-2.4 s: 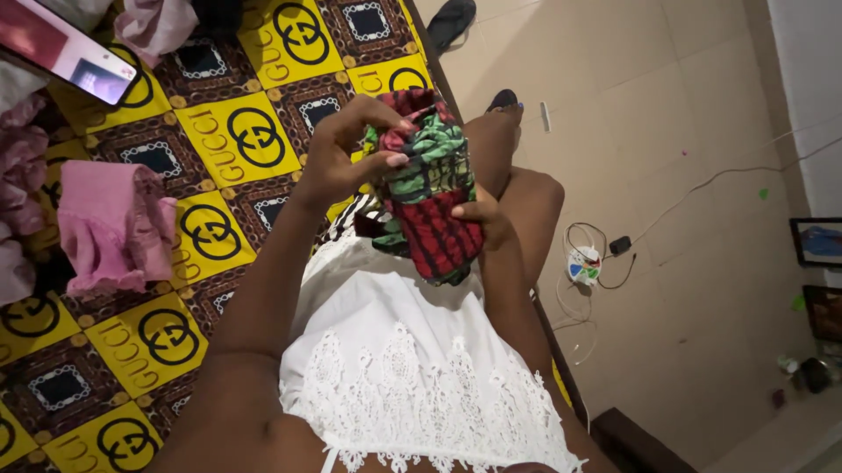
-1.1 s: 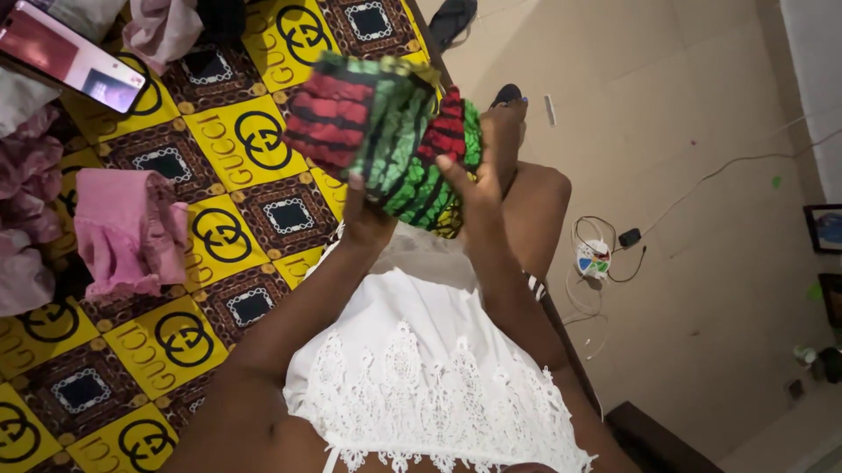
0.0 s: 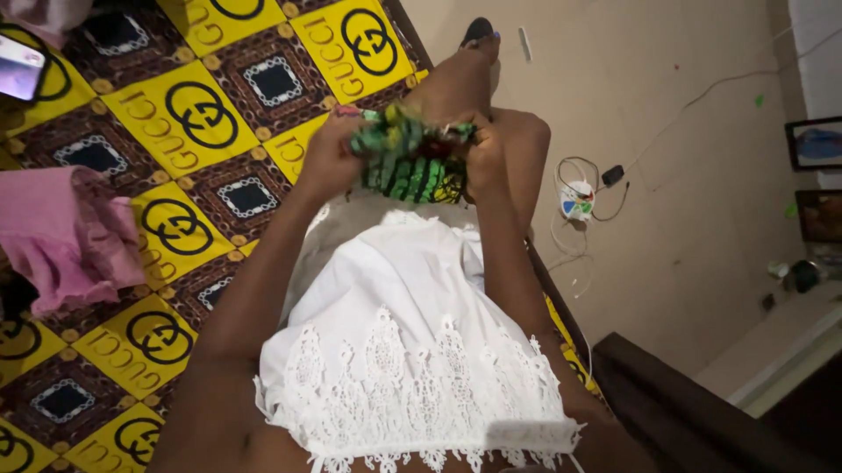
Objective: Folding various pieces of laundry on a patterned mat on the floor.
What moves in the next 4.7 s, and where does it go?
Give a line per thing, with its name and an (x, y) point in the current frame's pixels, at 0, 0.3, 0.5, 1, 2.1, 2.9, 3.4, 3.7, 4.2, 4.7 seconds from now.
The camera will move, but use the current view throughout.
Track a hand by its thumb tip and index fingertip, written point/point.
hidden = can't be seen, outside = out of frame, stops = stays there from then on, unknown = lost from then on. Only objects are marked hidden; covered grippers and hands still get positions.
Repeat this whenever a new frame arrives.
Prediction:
red and green patterned cloth: (412, 155) (419, 160) (417, 158) (424, 158) (407, 182) (407, 179) (410, 184) (406, 188) (411, 182) (409, 182)
left hand: (377, 162)/(376, 133) (368, 167)/(377, 158) (371, 164)/(376, 148) (380, 151)/(380, 152) (397, 144)/(401, 147) (366, 153)/(358, 126) (410, 198)/(411, 155) (401, 169)/(393, 163) (389, 185)/(404, 157) (388, 211)/(420, 154)
right hand: (446, 140)/(452, 132) (452, 146)/(448, 133) (450, 135)/(446, 128) (461, 138)/(488, 101) (428, 169)/(434, 134) (417, 174)/(425, 166) (416, 173)/(417, 170) (429, 167)/(427, 149) (430, 156)/(437, 137) (440, 143)/(427, 142)

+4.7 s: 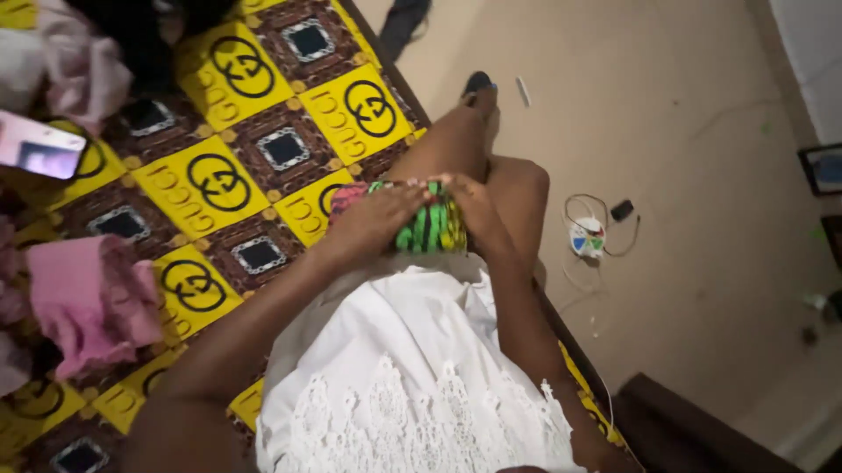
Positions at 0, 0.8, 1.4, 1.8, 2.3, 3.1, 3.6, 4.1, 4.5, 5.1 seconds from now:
red and green patterned cloth: (414, 218) (380, 172) (382, 170) (382, 184) (386, 180) (377, 157) (356, 178) (370, 136) (378, 169) (369, 195)
left hand: (395, 246)/(423, 192) (360, 192)/(359, 168) (379, 192)/(361, 153) (377, 193)/(367, 186) (385, 211)/(365, 186) (346, 195)/(306, 119) (346, 207)/(319, 126) (336, 185)/(326, 155) (319, 177)/(302, 116) (338, 151)/(371, 133)
right hand: (442, 181)/(430, 180) (391, 208)/(395, 158) (383, 200)/(397, 159) (384, 216)/(404, 166) (388, 212)/(396, 172) (387, 176)/(393, 129) (361, 193)/(336, 129) (372, 173)/(400, 130) (386, 194)/(395, 145) (383, 186)/(383, 165)

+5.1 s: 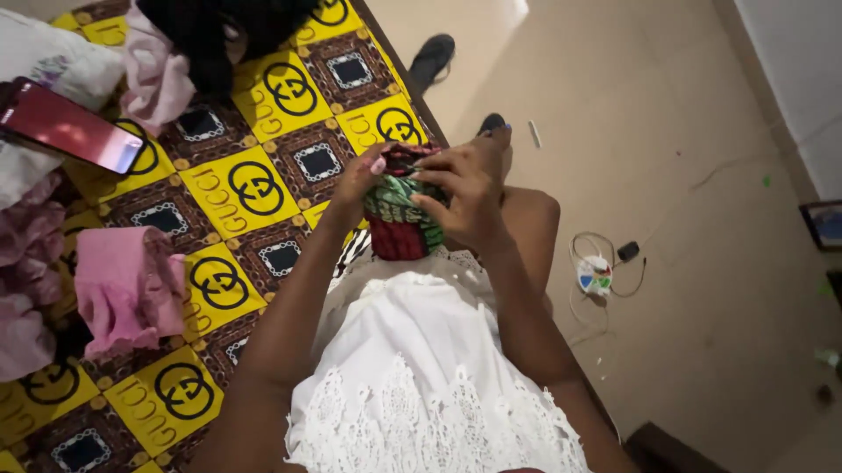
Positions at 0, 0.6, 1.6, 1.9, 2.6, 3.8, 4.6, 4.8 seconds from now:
red and green patterned cloth: (404, 204) (403, 204) (410, 222) (407, 216) (408, 218) (419, 221) (404, 220) (404, 209)
left hand: (379, 163)/(407, 151) (396, 192)/(402, 156) (396, 206)/(414, 152) (394, 183)/(403, 163) (380, 162)/(410, 165) (409, 222)/(414, 213) (401, 194)/(398, 152) (403, 217)/(401, 179)
right hand: (418, 195)/(421, 175) (413, 194)/(420, 182) (438, 171)/(442, 147) (429, 178)/(422, 162) (441, 174)/(421, 169) (446, 184)/(433, 182) (424, 196)/(427, 192) (429, 191)/(437, 159)

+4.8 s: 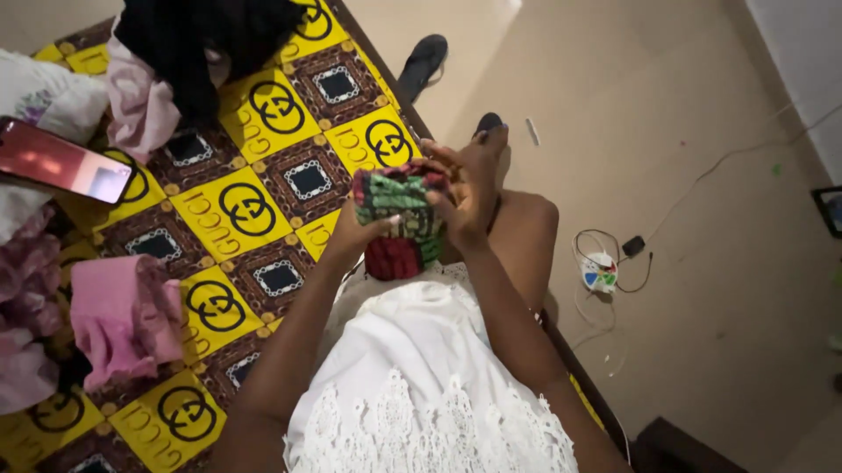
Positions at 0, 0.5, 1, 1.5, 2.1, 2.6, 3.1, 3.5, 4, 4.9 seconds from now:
red and green patterned cloth: (399, 218) (380, 199) (409, 228) (425, 235) (432, 229) (428, 230) (437, 233) (434, 240) (438, 234) (435, 230)
left hand: (398, 226)/(396, 188) (338, 196)/(367, 180) (353, 185)/(369, 180) (401, 226)/(397, 209) (412, 223)/(408, 193) (431, 243)/(412, 234) (429, 219)/(417, 209) (434, 226)/(423, 224) (448, 250)/(451, 214) (419, 218)/(403, 181)
right hand: (422, 199)/(429, 167) (400, 231)/(411, 179) (398, 270)/(380, 247) (449, 222)/(461, 198) (453, 221)/(451, 212) (458, 227)/(464, 206) (448, 241)/(455, 228) (451, 227)/(456, 222) (462, 229)/(462, 217) (446, 214)/(459, 194)

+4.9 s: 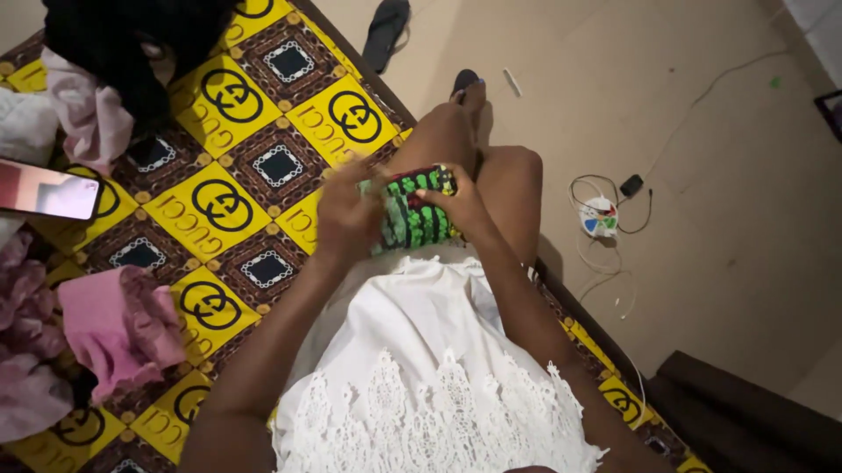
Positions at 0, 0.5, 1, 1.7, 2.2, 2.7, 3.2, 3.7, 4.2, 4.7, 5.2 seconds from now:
red and green patterned cloth: (410, 210) (353, 168) (342, 193) (340, 182) (342, 211) (344, 180) (333, 193) (340, 195) (330, 200) (330, 204) (346, 203)
left hand: (390, 201)/(366, 165) (348, 191)/(348, 167) (314, 170)/(260, 128) (304, 172)/(300, 169) (343, 188)/(342, 160) (346, 179)/(333, 154) (297, 158)/(282, 136) (330, 180)/(317, 176) (270, 164)/(264, 152) (296, 174)/(295, 157) (325, 190)/(313, 188)
right hand: (421, 191)/(433, 168) (401, 160)/(398, 130) (370, 204)/(366, 178) (396, 174)/(391, 149) (381, 185)/(375, 170) (369, 173)/(367, 157) (350, 195)/(355, 159) (364, 207)/(362, 157) (353, 214)/(354, 168) (361, 210)/(362, 166) (378, 202)/(376, 161)

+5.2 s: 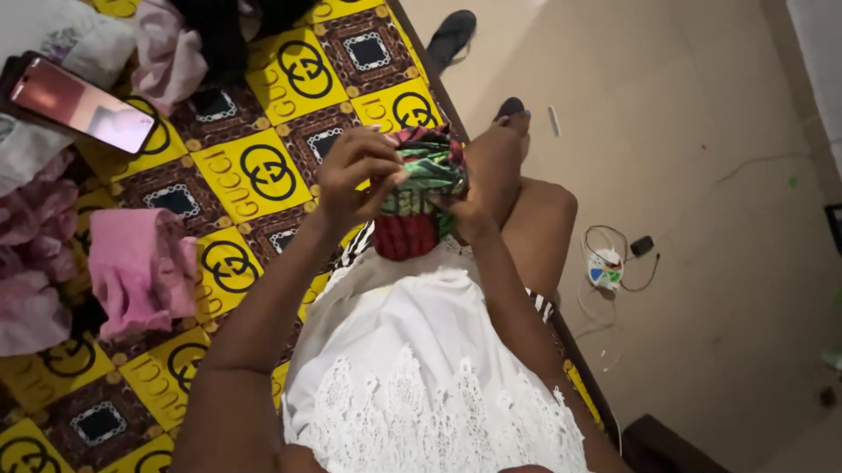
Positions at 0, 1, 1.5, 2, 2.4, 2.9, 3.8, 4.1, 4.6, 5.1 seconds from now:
red and green patterned cloth: (417, 191) (409, 156) (346, 138) (320, 137) (224, 167) (205, 167) stops
black garment: (230, 24) (230, 24) (230, 24) (230, 24) (230, 24) outside (338, 38) (349, 46) (403, 81) (382, 83)
left hand: (406, 173)/(395, 168) (388, 154)/(364, 128) (351, 148)/(345, 150) (320, 159)/(314, 159) (228, 184)/(210, 189) (257, 29)/(219, 7) (349, 105)/(361, 107) (369, 117)/(368, 138) (350, 76)/(376, 64) outside
right hand: (430, 198)/(437, 158) (418, 144)/(421, 124) (380, 136)/(379, 135) (366, 125)/(368, 104) (378, 123)/(376, 129) (386, 130)/(385, 133) (395, 133)/(387, 112) (396, 137)/(392, 119) (435, 91)/(430, 82) (428, 128)/(430, 117)

